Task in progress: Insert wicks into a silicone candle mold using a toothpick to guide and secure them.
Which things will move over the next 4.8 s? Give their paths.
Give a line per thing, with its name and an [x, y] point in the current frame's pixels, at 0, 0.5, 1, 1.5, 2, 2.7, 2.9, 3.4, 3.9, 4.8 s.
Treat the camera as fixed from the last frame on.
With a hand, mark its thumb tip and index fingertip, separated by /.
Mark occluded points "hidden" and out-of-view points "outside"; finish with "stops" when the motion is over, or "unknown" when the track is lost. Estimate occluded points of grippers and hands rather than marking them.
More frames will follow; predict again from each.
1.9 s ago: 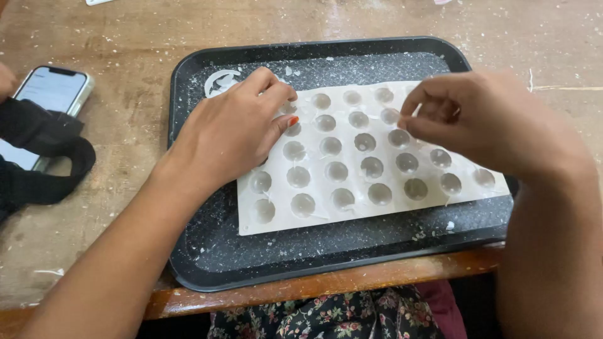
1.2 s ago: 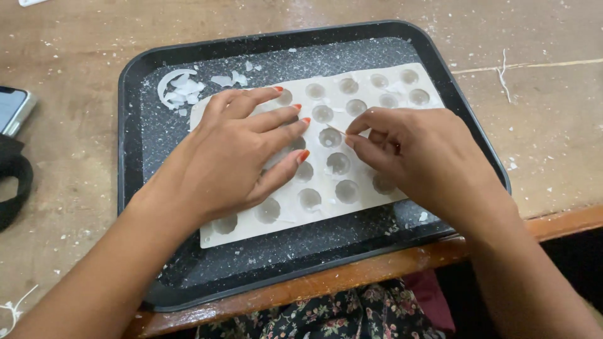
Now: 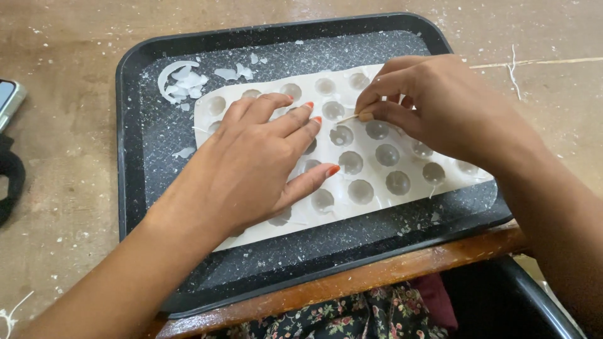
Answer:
wooden toothpick: [348, 119] [332, 122] [323, 118] [320, 114] [328, 107] [370, 76] [371, 77] [411, 154] [450, 227] [460, 199]
left hand: [332, 172]/[311, 123] [314, 148]/[298, 105] [305, 140]/[299, 109] [306, 142]/[298, 109] [306, 103]/[300, 103] [180, 68]/[194, 38] [186, 58]/[198, 31] [347, 175]/[345, 116] [414, 273]/[408, 200] [426, 271]/[404, 198]
right hand: [370, 112]/[364, 105] [354, 120]/[349, 109] [339, 132]/[342, 120] [329, 130]/[337, 119] [340, 117]/[342, 104] [387, 86]/[389, 75] [388, 87]/[390, 77] [453, 102]/[449, 99] [470, 250]/[473, 236] [491, 213]/[483, 197]

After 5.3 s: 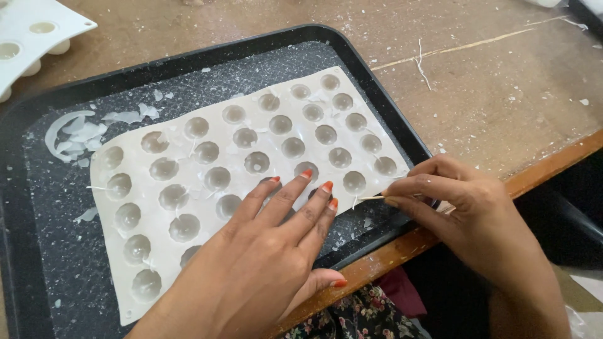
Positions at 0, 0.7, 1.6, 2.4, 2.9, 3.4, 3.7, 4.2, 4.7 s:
wooden toothpick: [372, 198] [366, 201] [362, 205] [359, 213] [352, 197] [341, 186] [372, 186] [354, 193] [358, 197]
left hand: [346, 285]/[322, 206] [348, 286]/[323, 207] [351, 286]/[323, 211] [352, 287]/[322, 204] [351, 284]/[321, 201] [331, 238]/[317, 183] [325, 236]/[311, 186] [317, 224]/[316, 178] [323, 192]/[324, 188]
right hand: [399, 204]/[392, 189] [389, 209]/[380, 193] [381, 214]/[374, 199] [373, 229]/[376, 217] [363, 213]/[365, 197] [359, 200]/[358, 183] [393, 201]/[396, 189] [372, 210]/[374, 195] [371, 212]/[375, 195]

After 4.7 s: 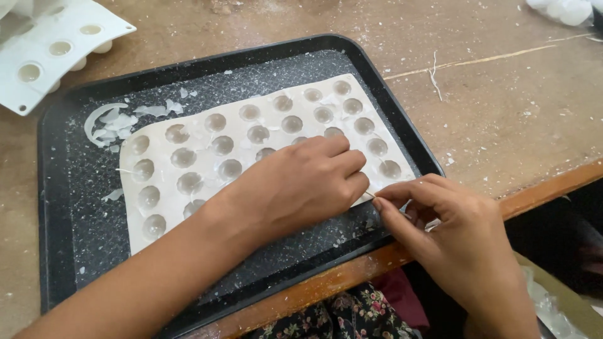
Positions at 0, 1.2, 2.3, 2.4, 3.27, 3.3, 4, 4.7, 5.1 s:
wooden toothpick: [370, 194] [372, 185] [345, 171] [339, 168] [338, 169] [340, 169] [336, 166] [371, 156] [376, 174]
left hand: [338, 187]/[339, 183] [216, 138]/[221, 106] [288, 170]/[287, 128] [304, 180]/[304, 137] [304, 185]/[302, 142] [304, 184]/[303, 142] [317, 180]/[326, 143] [169, 78]/[175, 78] [128, 108]/[133, 99]
right hand: [383, 209]/[387, 193] [392, 202]/[388, 187] [353, 187]/[361, 183] [347, 184]/[355, 178] [343, 182]/[352, 179] [344, 184]/[352, 180] [339, 179]/[351, 177] [389, 170]/[395, 166] [394, 196]/[398, 189]

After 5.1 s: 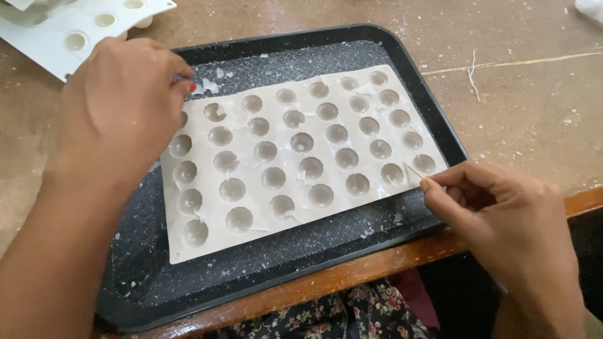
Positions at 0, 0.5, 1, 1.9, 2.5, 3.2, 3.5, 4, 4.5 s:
wooden toothpick: [415, 171] [412, 171] [405, 154] [445, 141] [444, 171] [451, 187] [448, 190] [442, 185] [441, 183]
left hand: [185, 86]/[190, 78] [388, 171]/[382, 126] [380, 169]/[380, 126] [177, 75]/[176, 58] [250, 122]/[243, 93] [432, 212]/[408, 137] [433, 220]/[420, 141] [427, 230]/[435, 148] [425, 232]/[435, 149]
right hand: [432, 194]/[436, 188] [421, 185]/[431, 181] [410, 162]/[419, 161] [462, 155]/[465, 147] [458, 190]/[463, 186] [461, 202]/[470, 191] [461, 211]/[469, 202] [449, 201]/[461, 194] [440, 201]/[452, 200]

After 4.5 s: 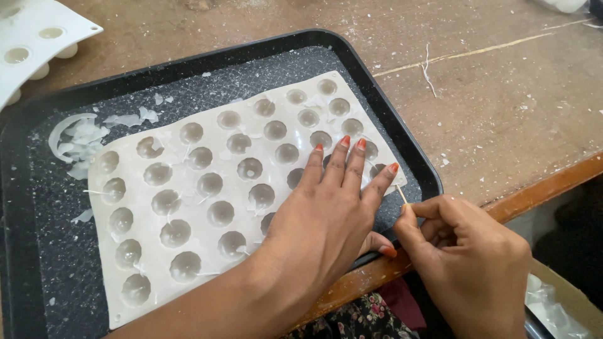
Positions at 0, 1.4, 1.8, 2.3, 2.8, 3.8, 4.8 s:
wooden toothpick: [402, 195] [407, 184] [419, 188] [415, 189] [414, 190] [418, 191] [411, 191]
right hand: [403, 214]/[416, 213] [415, 196]/[433, 191] [439, 206]/[444, 203] [431, 207]/[431, 201] [426, 203]/[430, 196] [431, 203]/[439, 193] [426, 210]/[428, 200]

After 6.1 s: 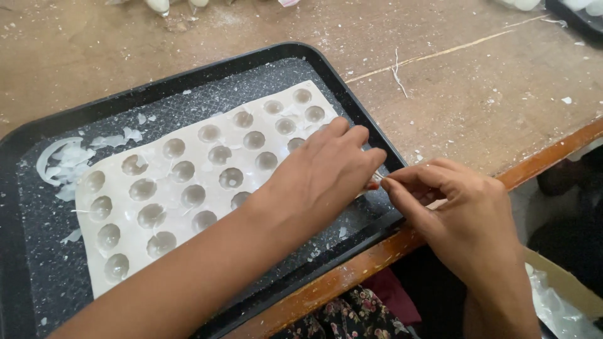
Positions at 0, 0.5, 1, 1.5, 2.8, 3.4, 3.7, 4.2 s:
wooden toothpick: [380, 175] [388, 172] [403, 155] [369, 172] [295, 135] [298, 89] [305, 113] [289, 39]
left hand: [370, 183]/[368, 158] [377, 178]/[370, 169] [213, 79]/[223, 78] [258, 81]/[271, 62] [165, 217]/[153, 167] [162, 212]/[146, 165] [160, 212]/[138, 162] [132, 202]/[107, 153]
right hand: [392, 186]/[393, 174] [400, 184]/[397, 169] [423, 165]/[423, 157] [384, 181]/[382, 167] [307, 141]/[306, 137] [309, 93]/[312, 90] [313, 126]/[311, 150] [296, 43]/[290, 68]

